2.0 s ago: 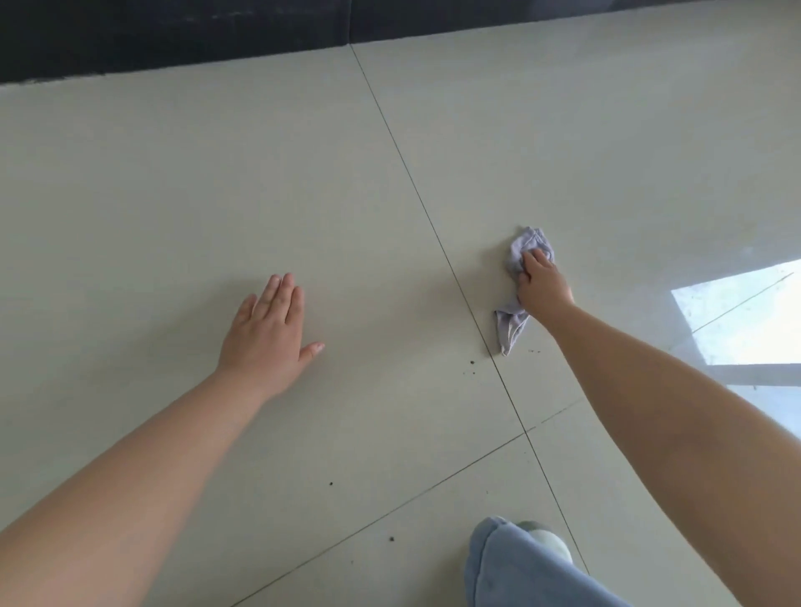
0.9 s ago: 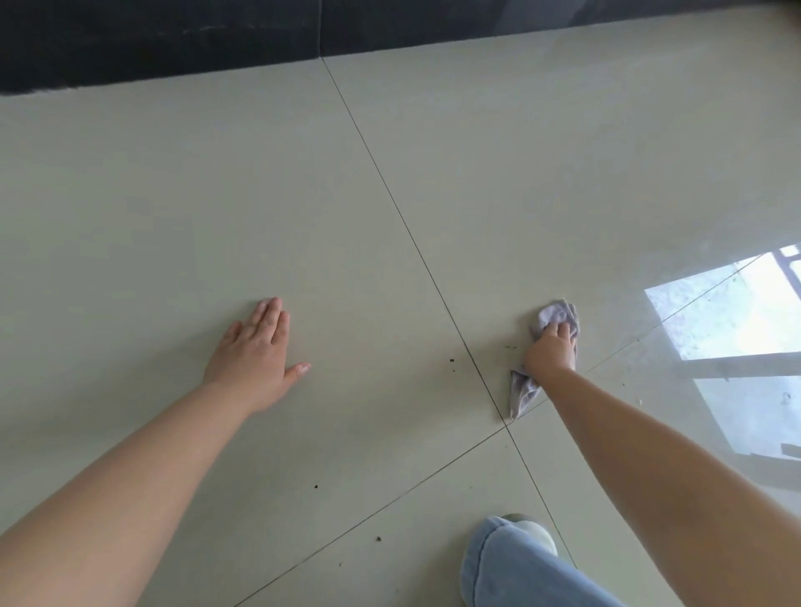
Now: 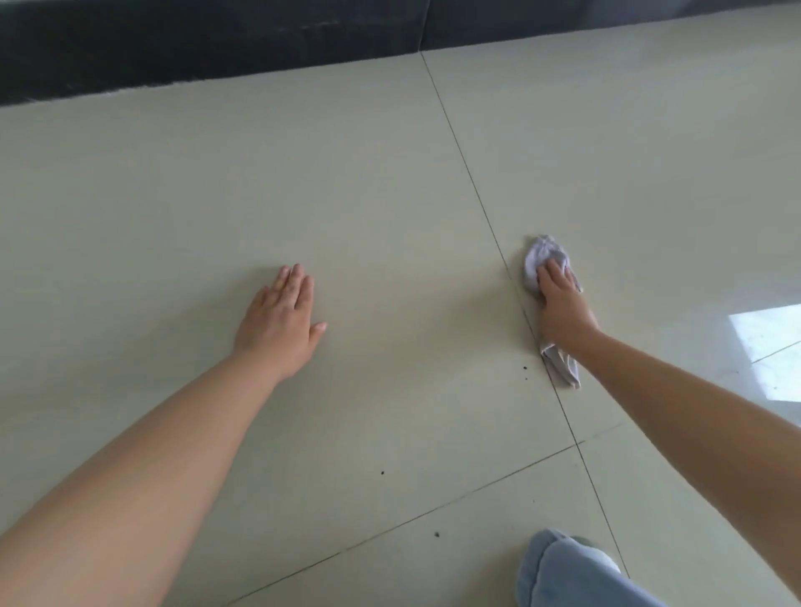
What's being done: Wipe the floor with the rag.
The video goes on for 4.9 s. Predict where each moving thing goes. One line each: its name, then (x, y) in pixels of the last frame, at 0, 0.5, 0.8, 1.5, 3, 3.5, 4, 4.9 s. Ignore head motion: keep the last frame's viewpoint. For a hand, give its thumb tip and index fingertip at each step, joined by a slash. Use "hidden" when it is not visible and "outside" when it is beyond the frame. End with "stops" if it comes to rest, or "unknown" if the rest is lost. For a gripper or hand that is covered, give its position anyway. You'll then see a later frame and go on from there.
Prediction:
light purple rag: (548, 273) (516, 117) (363, 127) (612, 190) (584, 267) (613, 288) (611, 283) (603, 275)
left hand: (323, 315)/(303, 266) (327, 308)/(299, 249) (327, 307)/(297, 249) (409, 246)/(392, 193) (476, 288)/(459, 232) (477, 311)/(461, 251) (461, 300)/(441, 239) (530, 272)/(528, 224)
right hand: (551, 302)/(539, 263) (507, 145)/(508, 114) (378, 160)/(346, 125) (600, 223)/(597, 194) (587, 295)/(556, 254) (619, 322)/(588, 280) (620, 317)/(581, 277) (593, 304)/(580, 267)

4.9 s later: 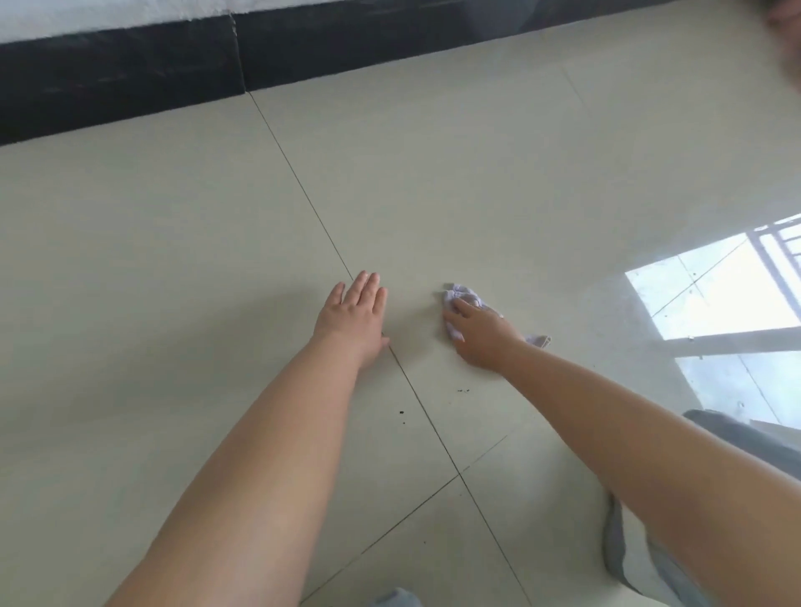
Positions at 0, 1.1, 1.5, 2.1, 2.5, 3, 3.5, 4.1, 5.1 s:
light purple rag: (466, 307) (397, 211) (526, 227) (446, 131) (474, 220) (558, 151) (628, 190) (472, 120) (567, 239)
left hand: (387, 326)/(380, 274) (423, 303)/(365, 273) (417, 291)/(369, 302) (405, 289)/(359, 282) (401, 278)/(365, 243) (450, 261)/(422, 223) (492, 226)/(453, 192) (492, 234)/(453, 192) (494, 233)/(465, 196)
right hand: (460, 337)/(446, 300) (408, 234)/(377, 210) (539, 256)/(512, 243) (448, 159)/(431, 124) (491, 245)/(461, 225) (548, 176)/(547, 145) (627, 207)/(623, 180) (479, 142)/(459, 115) (584, 260)/(552, 247)

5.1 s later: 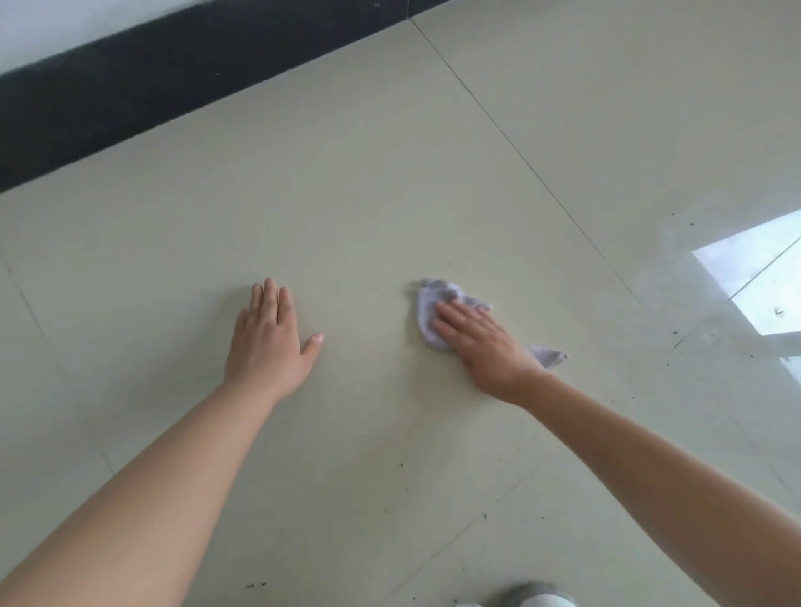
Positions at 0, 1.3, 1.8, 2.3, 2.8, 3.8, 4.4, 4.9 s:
light purple rag: (451, 313) (649, 500) outside hidden hidden hidden hidden hidden
left hand: (318, 330)/(277, 282) (342, 424)/(321, 366) outside unknown
right hand: (469, 346)/(436, 322) (675, 498)/(661, 514) outside unknown

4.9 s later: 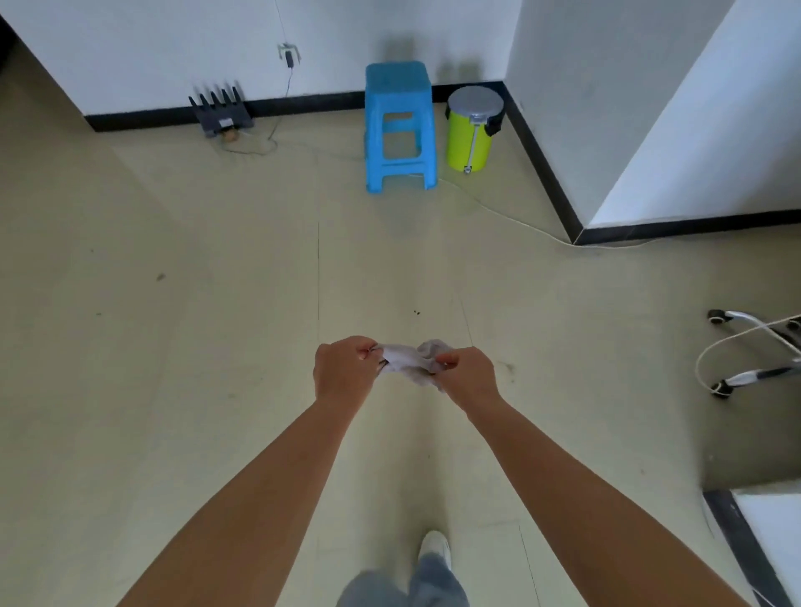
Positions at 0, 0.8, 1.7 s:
light purple rag: (412, 360) (403, 70) (401, 49)
left hand: (368, 348)/(376, 366) (385, 59)/(385, 68) (390, 54)/(392, 60)
right hand: (437, 373)/(434, 382) (420, 58)/(419, 74) (411, 30)/(411, 48)

